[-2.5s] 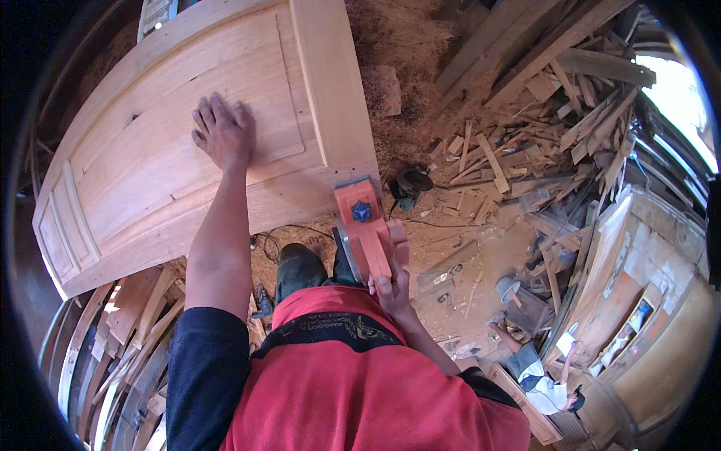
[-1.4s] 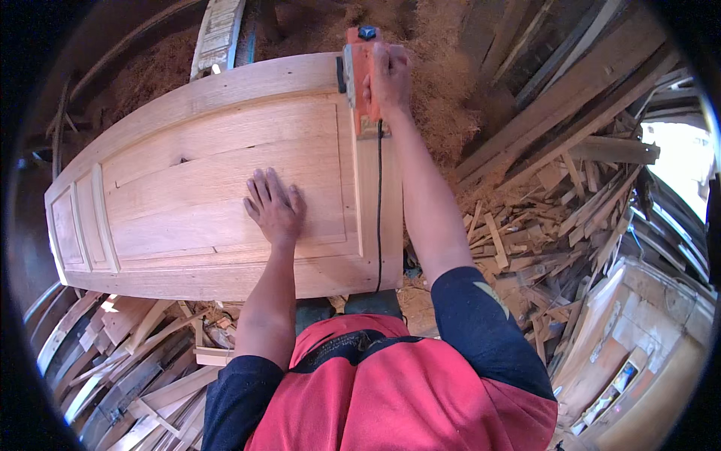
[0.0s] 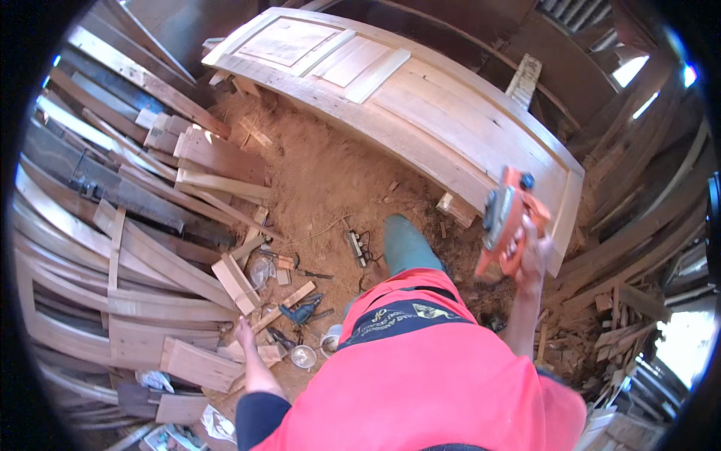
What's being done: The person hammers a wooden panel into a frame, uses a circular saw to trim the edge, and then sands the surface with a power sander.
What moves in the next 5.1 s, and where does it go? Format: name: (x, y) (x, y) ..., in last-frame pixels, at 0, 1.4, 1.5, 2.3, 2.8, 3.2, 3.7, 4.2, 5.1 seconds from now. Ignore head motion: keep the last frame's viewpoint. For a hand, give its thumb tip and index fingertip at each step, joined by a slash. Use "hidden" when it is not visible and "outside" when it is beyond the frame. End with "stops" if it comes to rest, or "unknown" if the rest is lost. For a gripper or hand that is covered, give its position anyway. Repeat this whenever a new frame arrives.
orange electric planer: (510, 220) (343, 104) (347, 97) (328, 118) (344, 102) (368, 75) (399, 53) (387, 63) (349, 97)
left hand: (242, 315)/(252, 321) (237, 136)/(237, 138) (243, 115)/(244, 117) (302, 87)/(312, 69) stops
right hand: (525, 216)/(522, 220) (344, 97)/(342, 111) (350, 90)/(348, 103) (325, 119)/(318, 132) (342, 102)/(335, 115) (372, 72)/(364, 84) (408, 44)/(406, 51) (395, 54)/(394, 61) (349, 96)/(341, 110)

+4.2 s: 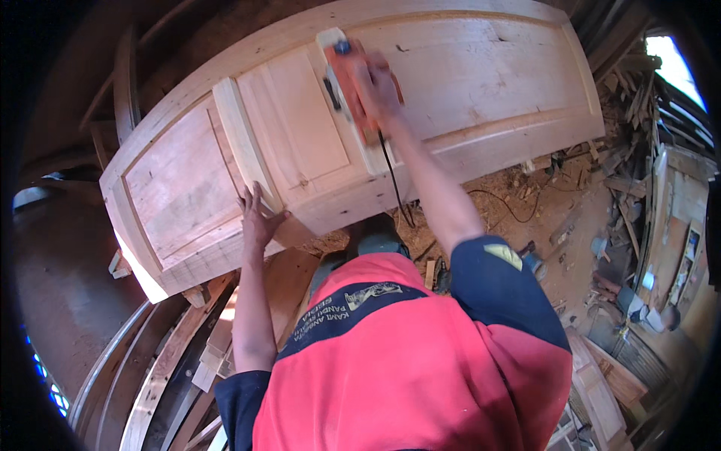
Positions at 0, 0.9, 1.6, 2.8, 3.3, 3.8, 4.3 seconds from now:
orange electric planer: (355, 86) (393, 186) (348, 86) (337, 47) (452, 215) (306, 256) (287, 251)
left hand: (286, 215)/(255, 181) (286, 212)/(252, 181) (288, 218)/(254, 185) (290, 220)/(256, 186) (279, 210)/(255, 182) (194, 204)/(178, 197) (196, 199)/(176, 195)
right hand: (359, 68)/(350, 70) (408, 196)/(399, 205) (354, 72)/(350, 95) (353, 32)/(347, 33) (465, 217)/(462, 223) (321, 270)/(321, 271) (288, 280)/(296, 272)

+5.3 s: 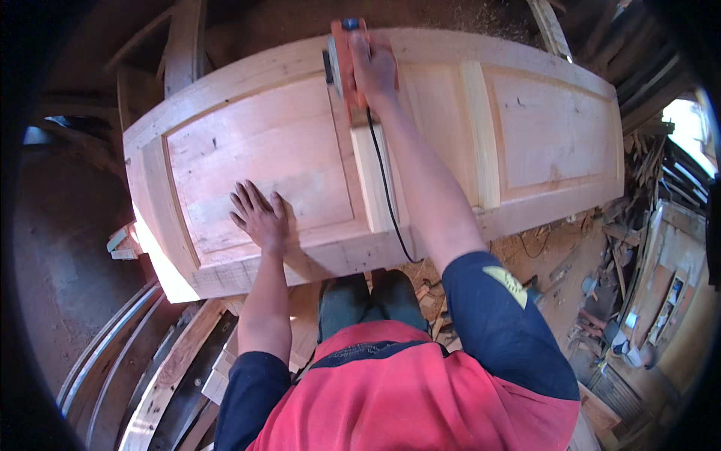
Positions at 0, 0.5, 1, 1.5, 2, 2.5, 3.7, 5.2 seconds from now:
orange electric planer: (355, 65) (396, 269) (393, 263) (382, 193) (365, 120) (354, 73) (492, 294) (355, 317)
right hand: (352, 37)/(353, 54) (404, 292)/(399, 286) (401, 293)/(395, 291) (389, 209)/(382, 218) (371, 112)/(364, 130) (360, 46)/(352, 69) (513, 302)/(511, 298) (394, 350)/(388, 352)

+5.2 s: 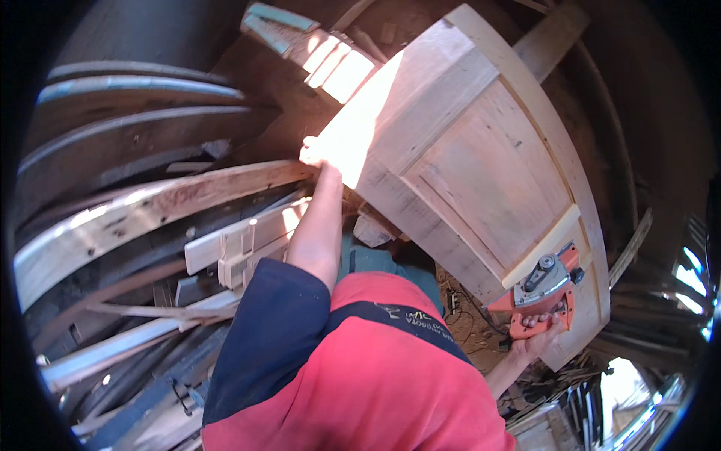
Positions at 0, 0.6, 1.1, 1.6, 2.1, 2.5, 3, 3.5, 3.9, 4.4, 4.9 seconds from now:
orange electric planer: (543, 293) (534, 249) (531, 242) (487, 250) (434, 225) (364, 158) (353, 133) (351, 138) (364, 122) (351, 143) (370, 117)
left hand: (321, 130)/(340, 130) (344, 109)/(357, 112) (348, 117)/(359, 122) (371, 128)/(371, 115) (366, 91)/(368, 115) (357, 51)/(356, 62) (307, 52)/(315, 27) (311, 47)/(313, 30) (311, 43)/(308, 34) stops
right hand: (557, 314)/(550, 315) (548, 267)/(540, 272) (546, 262)/(537, 267) (494, 283)/(484, 285) (426, 248)/(422, 249) (354, 170)/(351, 169) (329, 146)/(336, 152) (328, 154)/(340, 158) (344, 136)/(347, 144) (330, 162)/(340, 162) (355, 133)/(347, 141)

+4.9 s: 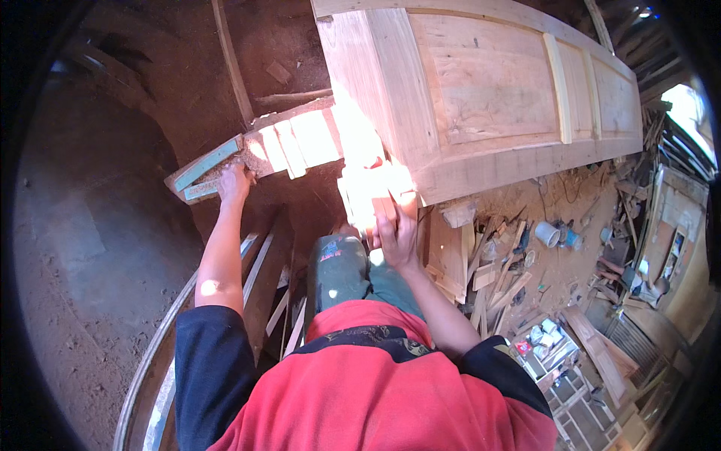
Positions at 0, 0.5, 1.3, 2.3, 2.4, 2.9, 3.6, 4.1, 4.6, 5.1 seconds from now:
orange electric planer: (373, 189) (349, 82) (336, 3) (396, 132) (389, 104) (360, 9) (403, 207) (389, 113) (366, 29) (418, 155)
right hand: (381, 215)/(378, 219) (348, 74)/(351, 92) outside (401, 151)/(396, 145) (397, 110)/(389, 107) outside/(357, 6) (412, 242)/(406, 239) (394, 123)/(389, 123) outside/(360, 14) (424, 171)/(415, 167)

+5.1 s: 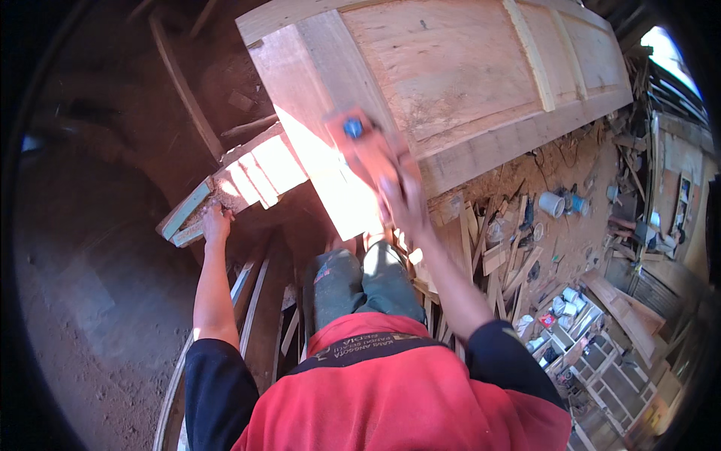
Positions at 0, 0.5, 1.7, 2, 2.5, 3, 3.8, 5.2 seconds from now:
orange electric planer: (372, 160) (379, 173) (408, 185) (415, 193) (368, 83) (331, 25) (417, 218) (318, 7)
left hand: (229, 211)/(220, 207) (257, 178)/(255, 177) (295, 146)/(299, 146) (293, 147)/(296, 147) (296, 151)/(297, 150) (295, 155)/(294, 153) (287, 147)/(284, 145) (297, 158)/(299, 155)
right hand: (379, 177)/(373, 172) (389, 198)/(384, 196) (422, 203)/(415, 192) (429, 219)/(421, 216) (368, 73)/(364, 86) outside/(325, 6) (428, 247)/(423, 237) outside

